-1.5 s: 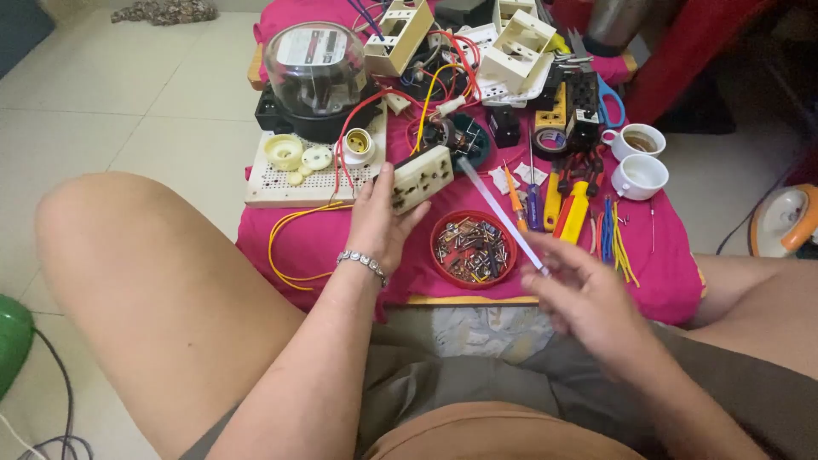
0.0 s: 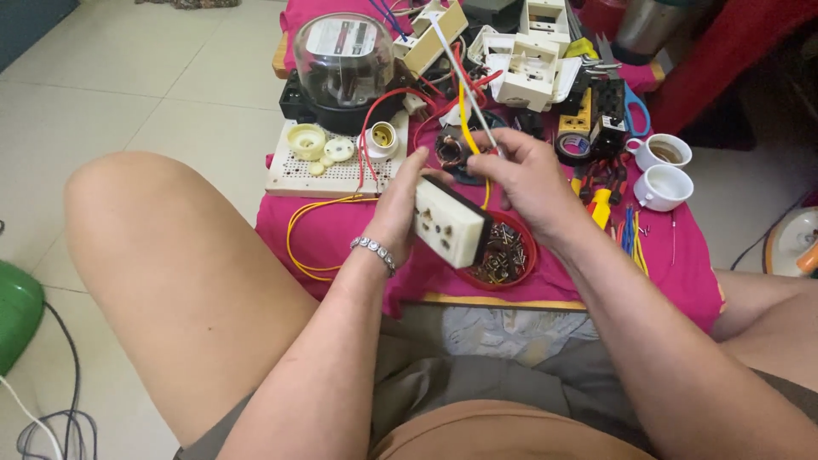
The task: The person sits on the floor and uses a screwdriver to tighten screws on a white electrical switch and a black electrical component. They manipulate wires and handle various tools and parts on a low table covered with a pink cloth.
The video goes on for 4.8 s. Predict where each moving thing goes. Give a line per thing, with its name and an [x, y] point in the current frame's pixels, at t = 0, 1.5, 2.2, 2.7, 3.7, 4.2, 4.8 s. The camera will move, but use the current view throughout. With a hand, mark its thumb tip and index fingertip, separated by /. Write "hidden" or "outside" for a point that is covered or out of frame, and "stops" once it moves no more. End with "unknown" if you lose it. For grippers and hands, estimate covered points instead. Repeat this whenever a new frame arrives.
white and black socket block with yellow wires: [450, 221] [430, 213] [431, 224] [430, 220] [440, 230] [432, 229] [439, 232]
long screwdriver with red handle: [477, 112] [502, 160] [514, 118] [489, 145] [495, 133] [493, 132] [509, 119]
red cord with white plugs: [460, 84] [449, 94] [466, 90] [464, 86] [485, 77] [491, 77] [510, 65]
left hand: [424, 149]/[452, 177] [398, 134]/[406, 134] [417, 142]/[424, 125] [407, 143]/[406, 119] [426, 153]/[432, 122] [412, 143]/[427, 121] [423, 149]/[438, 131]
right hand: [469, 164]/[472, 145] [500, 187]/[499, 189] [507, 151]/[507, 152] [488, 174]/[489, 181] [498, 155]/[493, 167] [486, 156]/[492, 166] [504, 147]/[509, 154]

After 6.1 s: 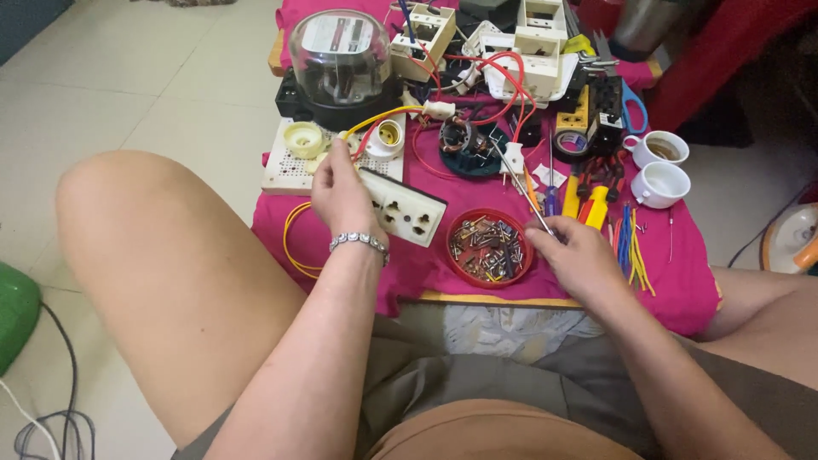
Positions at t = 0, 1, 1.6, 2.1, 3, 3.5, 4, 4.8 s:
white and black socket block with yellow wires: [401, 208] [458, 198] [457, 174] [460, 192] stops
long screwdriver with red handle: [530, 202] [493, 157] [526, 179] [512, 266] [508, 267] [517, 267] [501, 263] [505, 268]
left hand: [340, 140]/[344, 151] [396, 142]/[428, 166] [454, 201]/[424, 155] [457, 212]/[435, 161] [457, 214]/[439, 164] [450, 216]/[439, 166] [449, 213]/[427, 166] [449, 216]/[444, 166]
right hand: [533, 238]/[530, 235] [493, 188]/[492, 194] [527, 226]/[529, 207] [540, 310]/[534, 275] [535, 303]/[527, 280] [539, 314]/[532, 276] [529, 320]/[524, 278] [533, 307]/[513, 285]

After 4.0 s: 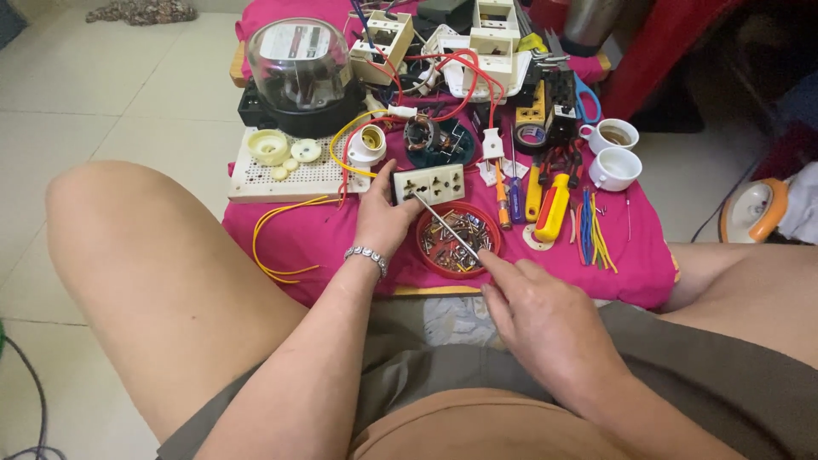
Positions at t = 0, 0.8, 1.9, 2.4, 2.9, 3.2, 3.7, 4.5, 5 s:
long screwdriver with red handle: [464, 244] [469, 250] [485, 244] stops
left hand: [417, 205]/[393, 162] [417, 207]/[408, 160] [416, 190]/[410, 150] [420, 194]/[410, 148] [424, 190]/[411, 145] [422, 189]/[408, 145] [423, 189]/[409, 145] [425, 190]/[411, 145] [421, 197]/[413, 148]
right hand: [493, 295]/[486, 257] [496, 284]/[479, 267] [517, 284]/[505, 261] [516, 286]/[513, 262] [521, 290]/[522, 254] [525, 292]/[524, 260] [522, 284]/[521, 251] [528, 269]/[524, 249] [530, 275]/[519, 266]

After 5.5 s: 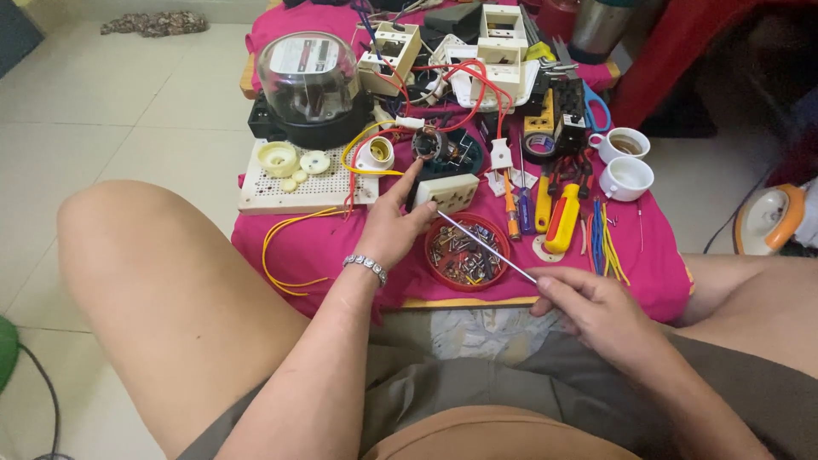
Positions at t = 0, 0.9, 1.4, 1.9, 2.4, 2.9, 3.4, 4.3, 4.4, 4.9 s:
right hand: [548, 281]/[532, 270] [541, 301]/[537, 277] [547, 294]/[545, 268] [554, 280]/[537, 274] [545, 297]/[535, 277] [533, 312]/[529, 274] [544, 289]/[534, 270] [543, 294]/[541, 261] [554, 282]/[538, 273] [548, 291]/[540, 273]

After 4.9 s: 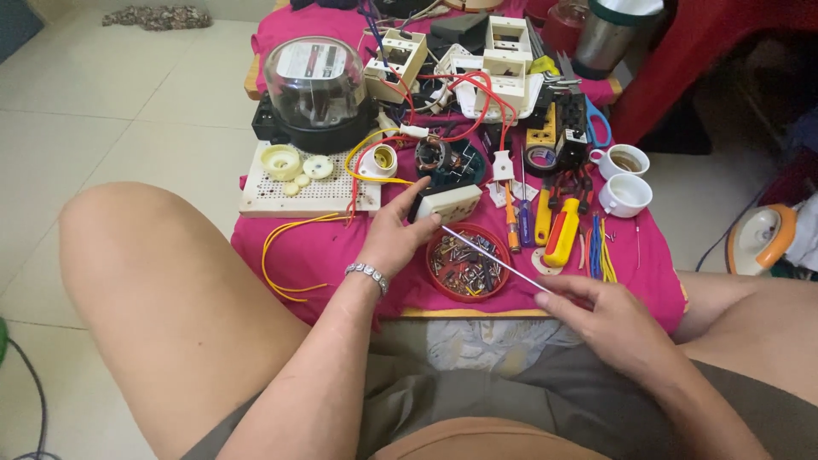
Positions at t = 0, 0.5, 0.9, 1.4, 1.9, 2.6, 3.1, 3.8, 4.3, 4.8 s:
white and black socket block with yellow wires: [449, 204] [443, 205] [443, 200] [444, 203] [439, 202] [439, 205] [449, 186] [441, 202] [401, 194] [404, 196]
long screwdriver with red handle: [509, 267] [517, 244] [463, 183] [462, 185] [497, 186] [525, 194] [522, 169] [493, 186] [479, 245] [479, 244]
left hand: [437, 220]/[427, 177] [437, 220]/[427, 181] [436, 215]/[438, 180] [434, 217]/[440, 182] [440, 212]/[425, 185] [440, 220]/[423, 198] [424, 189]/[421, 184] [444, 215]/[422, 178] [420, 202]/[396, 181] [423, 202]/[399, 178]
right hand: [547, 304]/[539, 285] [531, 295]/[527, 287] [455, 216]/[454, 233] [448, 223]/[450, 230] [481, 236]/[492, 230] [521, 240]/[522, 230] [497, 203]/[504, 192] [509, 243]/[504, 196] [514, 285]/[505, 255] [518, 281]/[507, 250]

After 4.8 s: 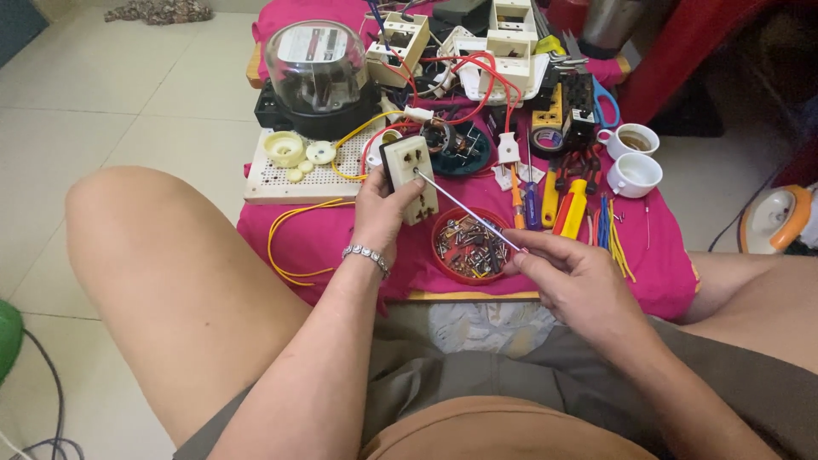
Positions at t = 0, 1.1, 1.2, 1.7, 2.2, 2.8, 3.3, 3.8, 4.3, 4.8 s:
white and black socket block with yellow wires: [409, 179] [415, 173] [416, 172] [419, 178] [429, 175] [428, 171] stops
long screwdriver with red handle: [484, 225] [492, 238] [495, 238] [488, 231] [498, 247] [502, 243] [490, 226] [494, 252] [496, 249] [484, 226]
left hand: [428, 184]/[404, 162] [421, 193]/[405, 155] [422, 194]/[406, 156] [423, 200]/[411, 166] [430, 201]/[415, 169] [431, 200]/[416, 166] [426, 202]/[412, 165] stops
right hand: [524, 261]/[513, 230] [523, 256]/[493, 242] [526, 255]/[496, 245] [523, 275]/[512, 242] [546, 271]/[512, 257] [535, 276]/[518, 255] [535, 279]/[517, 237] [528, 276]/[495, 251] [532, 274]/[504, 261] [528, 279]/[512, 236]

